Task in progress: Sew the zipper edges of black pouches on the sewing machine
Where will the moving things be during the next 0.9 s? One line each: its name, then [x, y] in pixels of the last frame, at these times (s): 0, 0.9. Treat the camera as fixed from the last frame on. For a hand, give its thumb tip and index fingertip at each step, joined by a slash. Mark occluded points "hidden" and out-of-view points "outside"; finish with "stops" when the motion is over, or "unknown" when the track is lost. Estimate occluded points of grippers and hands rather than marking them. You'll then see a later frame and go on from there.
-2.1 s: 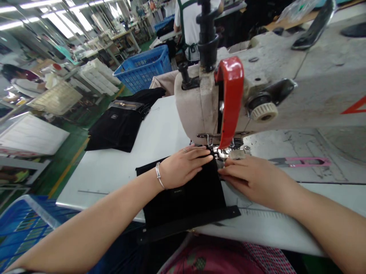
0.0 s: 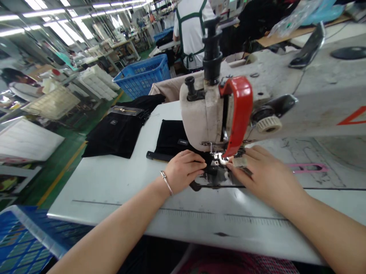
left hand: [205, 171]/[209, 167] [212, 165]/[214, 166]
right hand: [233, 167]/[234, 167] [225, 170]/[221, 170]

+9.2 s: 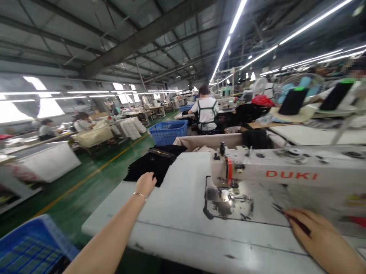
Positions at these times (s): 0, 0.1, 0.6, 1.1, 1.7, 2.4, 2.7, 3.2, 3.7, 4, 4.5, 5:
black zippered pouch: [150, 167] [151, 166] [181, 211] [181, 234] [212, 264] [222, 271] [222, 272] [221, 272] outside [179, 265] [192, 208] [195, 211]
left hand: [161, 177]/[158, 174] [159, 175]/[156, 174] [197, 216]/[197, 197] [199, 210]/[196, 200] [213, 238]/[213, 226] [214, 246]/[213, 251] [213, 251]/[215, 255] [213, 255]/[214, 257] [211, 249]/[213, 247] [196, 219]/[198, 222] [216, 188]/[215, 185] [219, 202]/[225, 198]
right hand: [292, 223]/[285, 213] [291, 222]/[284, 212] [273, 234]/[264, 220] [224, 261]/[219, 259] [234, 253]/[235, 247] [250, 264]/[251, 260] [245, 266]/[243, 269] [241, 264]/[234, 254] outside outside/[201, 262] [225, 211]/[215, 208] [231, 219]/[219, 212]

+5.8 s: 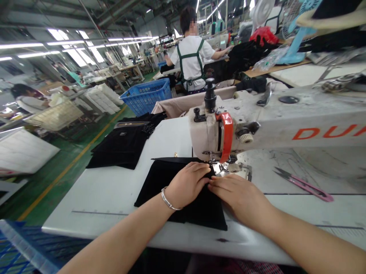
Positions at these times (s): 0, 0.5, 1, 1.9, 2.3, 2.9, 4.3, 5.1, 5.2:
black zippered pouch: [178, 192] [173, 189] [177, 187] [179, 188] [180, 190] [178, 190] [178, 180] [181, 176] [181, 176]
left hand: [209, 184]/[214, 173] [121, 185]/[145, 167] [202, 219]/[216, 205] [186, 192]/[201, 189] [199, 191]/[215, 182] [204, 199]/[217, 189] [202, 189]/[218, 179] [205, 192]/[212, 185] [206, 195]/[213, 186]
right hand: [221, 196]/[208, 191] [225, 218]/[205, 208] [235, 176]/[231, 172] [228, 221]/[214, 207] [227, 218]/[219, 216] [225, 217]/[216, 216] [225, 208]/[222, 211] [230, 217]/[218, 209] [229, 216]/[219, 212]

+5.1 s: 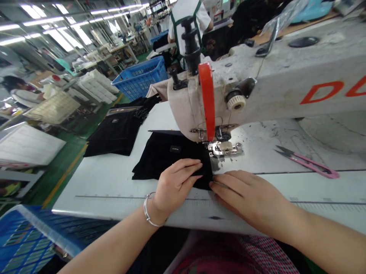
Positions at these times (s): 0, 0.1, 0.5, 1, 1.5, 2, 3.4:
black zippered pouch: [173, 160] [173, 160] [174, 160] [175, 159] [174, 159] [172, 156] [165, 136]
left hand: [198, 174]/[205, 166] [199, 177]/[206, 168] [204, 190]/[213, 187] [207, 193]/[216, 190] [205, 192]/[215, 194] [206, 187]/[213, 188] [201, 149]/[205, 150]
right hand: [223, 196]/[211, 190] [223, 196]/[213, 192] [226, 200]/[216, 197] [227, 200]/[217, 200] [226, 200]/[217, 200] [225, 199]/[212, 190] [216, 166]/[211, 156]

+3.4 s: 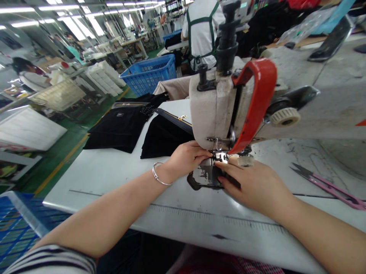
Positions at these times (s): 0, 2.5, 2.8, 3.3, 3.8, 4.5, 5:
black zippered pouch: [170, 137] hidden [166, 130] [162, 155] [161, 179] [190, 224] [190, 215]
pink thread snips: [331, 188] [234, 154] [253, 154] [253, 156] [254, 155] [280, 158] [280, 158]
right hand: [223, 176]/[217, 164] [231, 155]/[230, 158] [244, 155]/[240, 153] [243, 155]/[242, 155] [247, 155]/[244, 152] [236, 182]/[224, 181] [226, 184]/[217, 179]

